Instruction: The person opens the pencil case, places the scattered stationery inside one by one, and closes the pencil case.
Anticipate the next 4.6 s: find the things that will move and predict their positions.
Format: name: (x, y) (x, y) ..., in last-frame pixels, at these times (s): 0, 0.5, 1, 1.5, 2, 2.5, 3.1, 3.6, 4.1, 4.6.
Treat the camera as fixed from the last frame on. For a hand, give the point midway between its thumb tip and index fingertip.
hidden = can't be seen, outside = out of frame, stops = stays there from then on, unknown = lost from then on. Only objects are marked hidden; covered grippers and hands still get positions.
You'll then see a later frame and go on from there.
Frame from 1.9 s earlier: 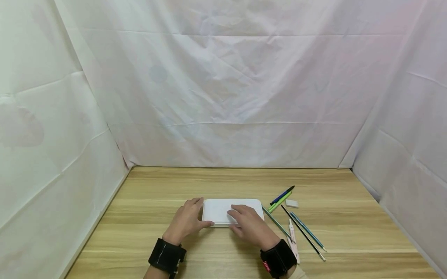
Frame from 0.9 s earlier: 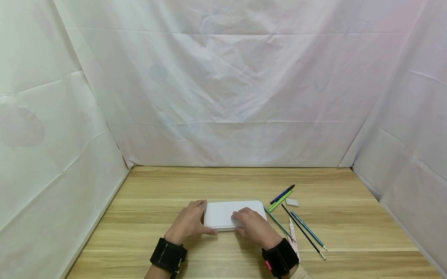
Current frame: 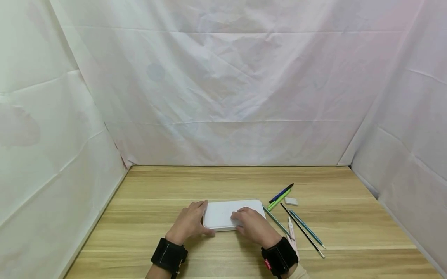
left hand: (210, 219) (209, 219) (210, 219) (210, 215) (212, 213) (213, 212) (214, 209) (213, 208) stops
right hand: (235, 226) (234, 226) (234, 224) (235, 221) (235, 222) (235, 221) (237, 220) (238, 220) (237, 217) (235, 214)

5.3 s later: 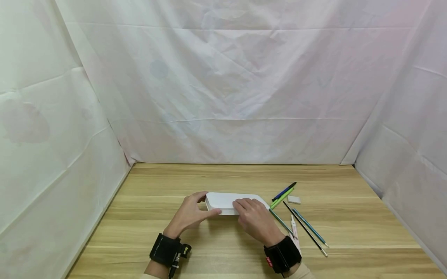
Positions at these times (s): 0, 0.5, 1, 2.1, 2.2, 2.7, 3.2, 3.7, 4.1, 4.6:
left hand: (215, 203) (215, 204) (215, 206) (217, 207) (217, 207) (216, 209) stops

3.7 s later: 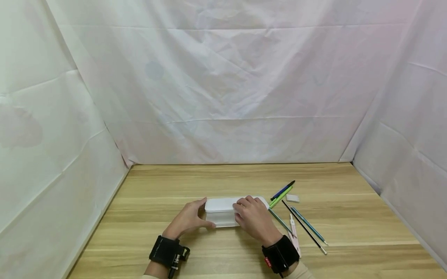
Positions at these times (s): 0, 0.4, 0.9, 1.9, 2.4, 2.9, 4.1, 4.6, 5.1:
left hand: (213, 213) (210, 210) (213, 211) (211, 208) (209, 203) (207, 197) (213, 210) (215, 214) (217, 209)
right hand: (235, 211) (234, 211) (234, 212) (237, 236) (241, 238) (245, 241) (242, 241) (240, 241) (237, 240)

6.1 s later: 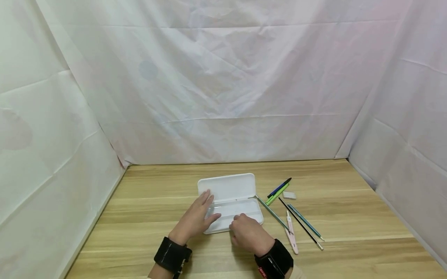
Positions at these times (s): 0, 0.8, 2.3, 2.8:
left hand: (215, 206) (214, 205) (212, 205) (209, 218)

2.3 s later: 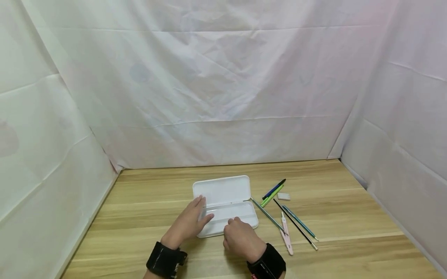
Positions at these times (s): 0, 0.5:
left hand: (207, 208) (204, 221)

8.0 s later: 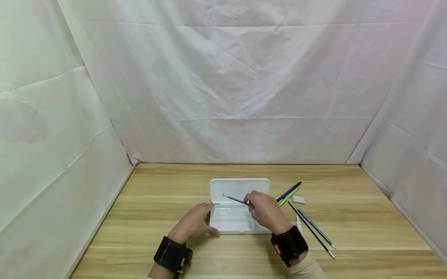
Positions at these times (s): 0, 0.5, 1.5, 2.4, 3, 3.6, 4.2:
teal pencil: (244, 202) (242, 206) (241, 210) (241, 212) stops
right hand: (248, 207) (245, 209) (244, 213) stops

